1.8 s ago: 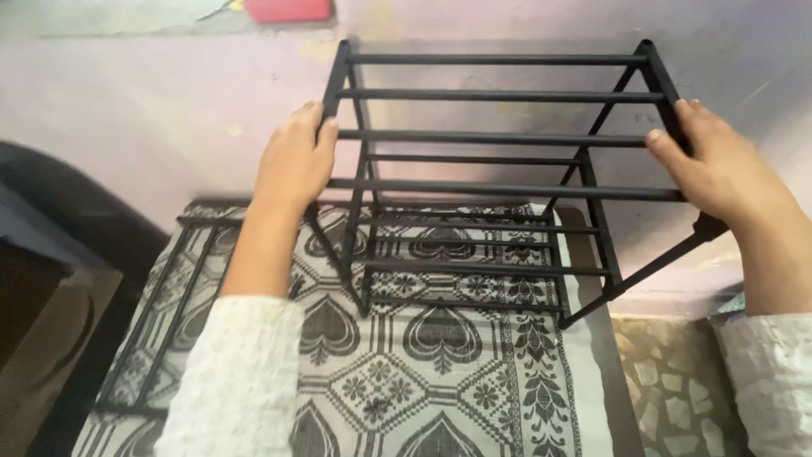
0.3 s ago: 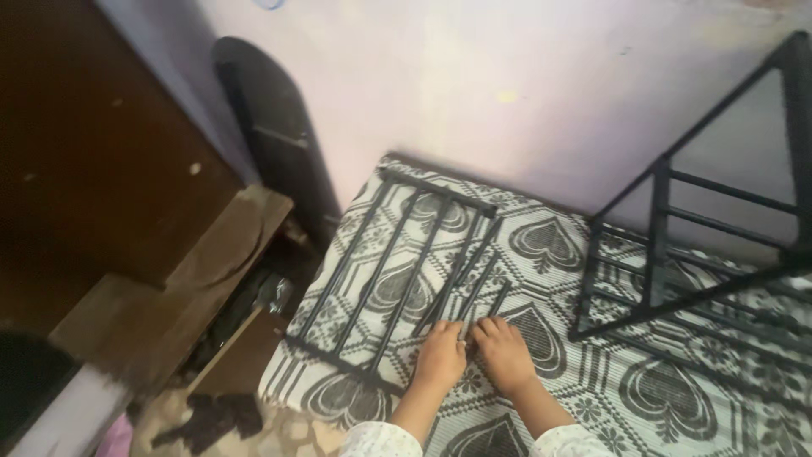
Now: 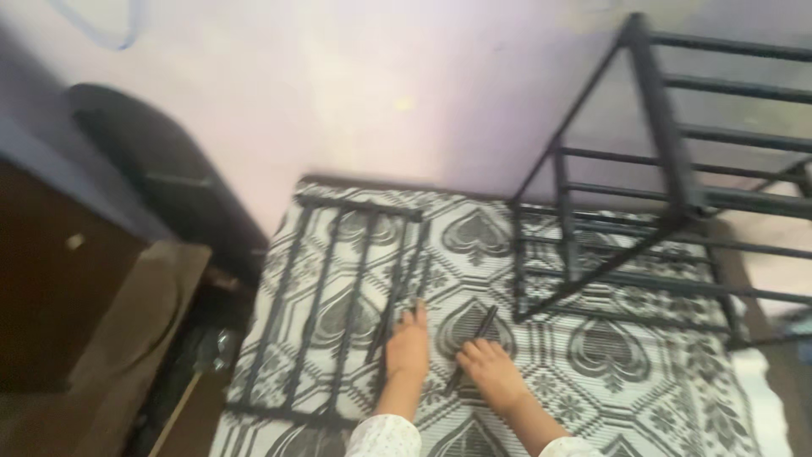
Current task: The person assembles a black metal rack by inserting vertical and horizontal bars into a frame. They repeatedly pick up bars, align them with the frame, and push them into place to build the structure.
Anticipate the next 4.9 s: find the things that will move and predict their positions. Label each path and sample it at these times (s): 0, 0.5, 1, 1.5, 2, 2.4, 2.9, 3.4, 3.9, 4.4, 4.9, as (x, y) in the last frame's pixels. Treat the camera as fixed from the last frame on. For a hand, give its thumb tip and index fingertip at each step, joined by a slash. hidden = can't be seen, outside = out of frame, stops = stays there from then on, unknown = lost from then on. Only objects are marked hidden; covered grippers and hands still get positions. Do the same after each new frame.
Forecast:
black metal rod: (420, 286) (427, 211) (693, 83) (748, 60) outside stops
black metal rod: (472, 349) (620, 337) outside outside outside outside outside outside outside hidden hidden
left hand: (421, 332)/(416, 304) (469, 262)/(465, 249) (705, 192)/(700, 164) (716, 192)/(706, 166) (766, 216)/(757, 163) outside outside outside outside outside (412, 321)/(397, 305)
right hand: (472, 371)/(459, 354) (584, 341)/(587, 325) (780, 332)/(788, 306) (790, 321)/(791, 297) outside outside outside outside outside outside (450, 293)/(440, 270)

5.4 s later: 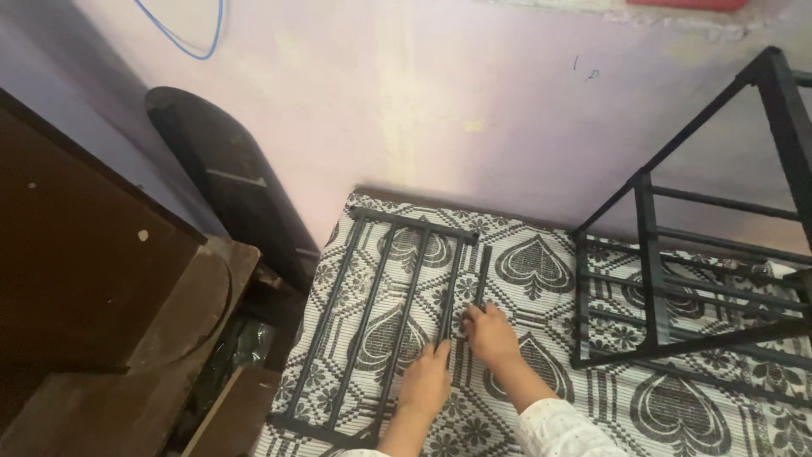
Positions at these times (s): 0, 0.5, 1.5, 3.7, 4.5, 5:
black metal rod: (482, 286) (499, 332) hidden outside stops
black metal rod: (443, 343) (466, 339) outside outside outside outside
left hand: (446, 371)/(446, 340) (449, 358)/(446, 351) outside outside outside outside
right hand: (471, 322)/(468, 312) (510, 378)/(518, 345) unknown

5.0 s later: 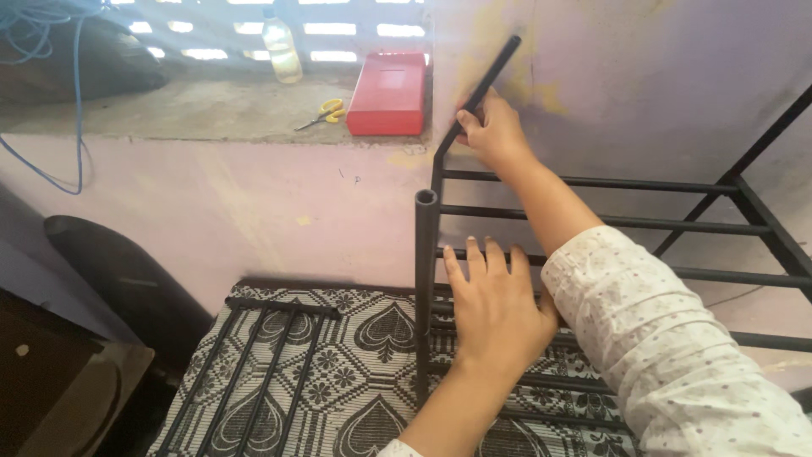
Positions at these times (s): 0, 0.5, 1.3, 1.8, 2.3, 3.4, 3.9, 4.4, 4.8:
black metal rack frame: (571, 286) (571, 286) (571, 286) (571, 286) (538, 277) (563, 322) (550, 312) (502, 327) (514, 334)
black metal rod: (478, 95) (467, 82) (444, 88) (367, 156) stops
left hand: (548, 287)/(509, 245) (545, 291)/(509, 243) (549, 289)/(507, 239) (529, 270)/(500, 240) (537, 349)/(502, 300) outside/(435, 396) (392, 292)/(390, 285) (298, 394)/(316, 383) (233, 437)/(236, 425)
right hand: (460, 114)/(461, 105) (449, 106)/(452, 96) (426, 116)/(446, 107) (686, 232)/(678, 206) outside/(770, 345) outside outside (800, 431)/(769, 428) outside

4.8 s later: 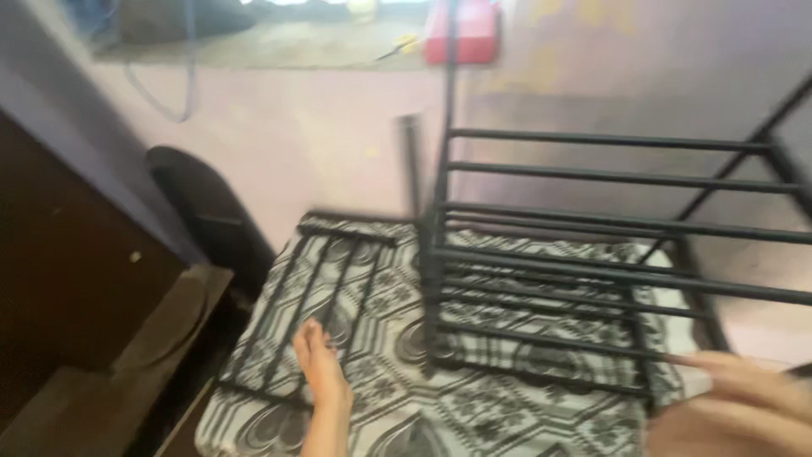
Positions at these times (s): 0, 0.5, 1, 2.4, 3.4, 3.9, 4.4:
black barred shelf panel: (317, 311) (324, 306) (295, 297) (649, 7) outside outside outside
left hand: (315, 321)/(314, 315) (315, 378)/(314, 383) (245, 340)/(258, 342) unknown
right hand: (566, 343)/(561, 324) (341, 381)/(359, 364) (341, 374)/(345, 352) unknown

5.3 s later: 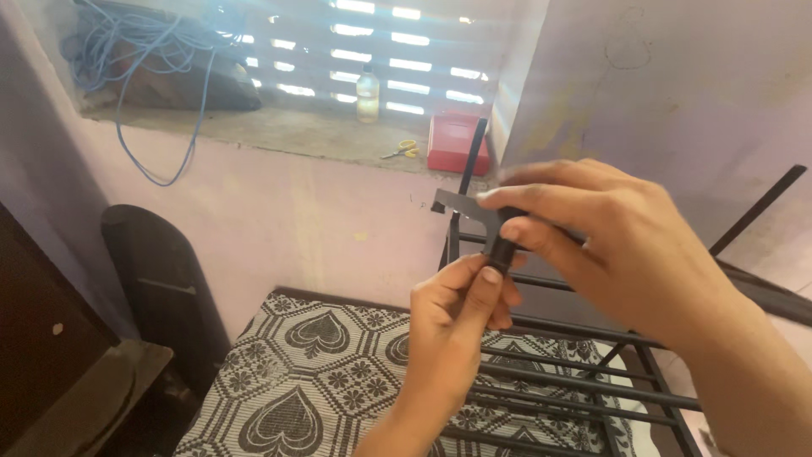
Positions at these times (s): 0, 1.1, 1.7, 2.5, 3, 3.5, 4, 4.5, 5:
black metal rod: (488, 279) (452, 297) (488, 286) (494, 290) (490, 289) (488, 308) stops
black barred shelf panel: (622, 248) (612, 174) (627, 174) (617, 167) (619, 169) (645, 183) (698, 190) outside outside
left hand: (497, 270)/(520, 269) (493, 280)/(513, 278) (495, 274)/(516, 261) (505, 275)/(524, 265) (497, 268)/(474, 207) (503, 265)/(514, 210) (510, 245)/(511, 218) (742, 285)/(748, 225) outside
right hand: (510, 229)/(496, 201) (470, 266)/(502, 238) (523, 265)/(613, 255) (528, 262)/(604, 246) (536, 230)/(552, 173) (526, 242)/(499, 194) (526, 240)/(507, 182) (745, 292)/(759, 230) outside

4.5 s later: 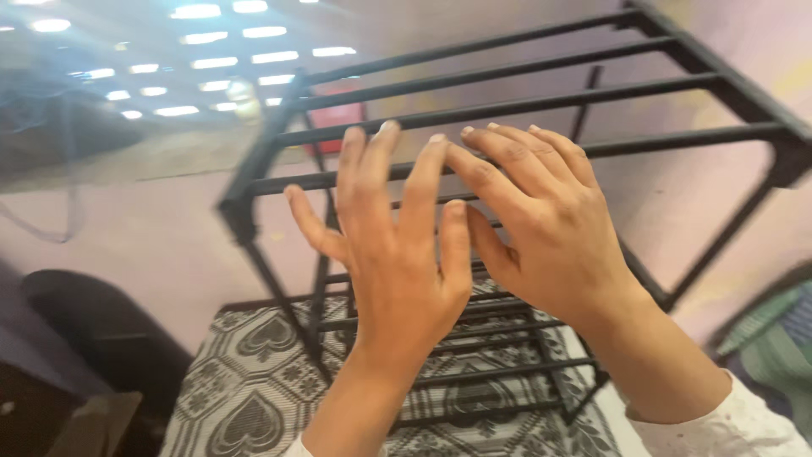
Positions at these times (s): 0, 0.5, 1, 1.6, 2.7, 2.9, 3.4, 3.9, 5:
black metal rack frame: (482, 330) (482, 330) (482, 330) (482, 330) (482, 330) (482, 330) (482, 330) (482, 330) (427, 310)
black metal rod: (723, 241) (723, 241) (741, 241) (756, 244) (753, 240) (754, 237) (752, 237) (683, 249) (598, 334)
black barred shelf panel: (495, 108) (524, 88) (519, 112) (536, 106) (514, 125) (517, 126) (501, 127) (459, 119) (430, 111)
left hand: (454, 203)/(432, 143) (725, 172)/(758, 100) (789, 165)/(778, 140) outside/(775, 153) (811, 152)/(767, 150) (810, 155)/(771, 151) (781, 182)/(780, 147) (788, 199)/(794, 101) (226, 283)/(234, 279)
right hand: (470, 206)/(452, 144) (770, 195)/outside (732, 209)/(697, 203) (746, 208)/(708, 201) (747, 206)/(705, 200) (736, 205)/(705, 200) (767, 207)/(708, 213) (712, 257)/(660, 232) (609, 387)/(560, 398)

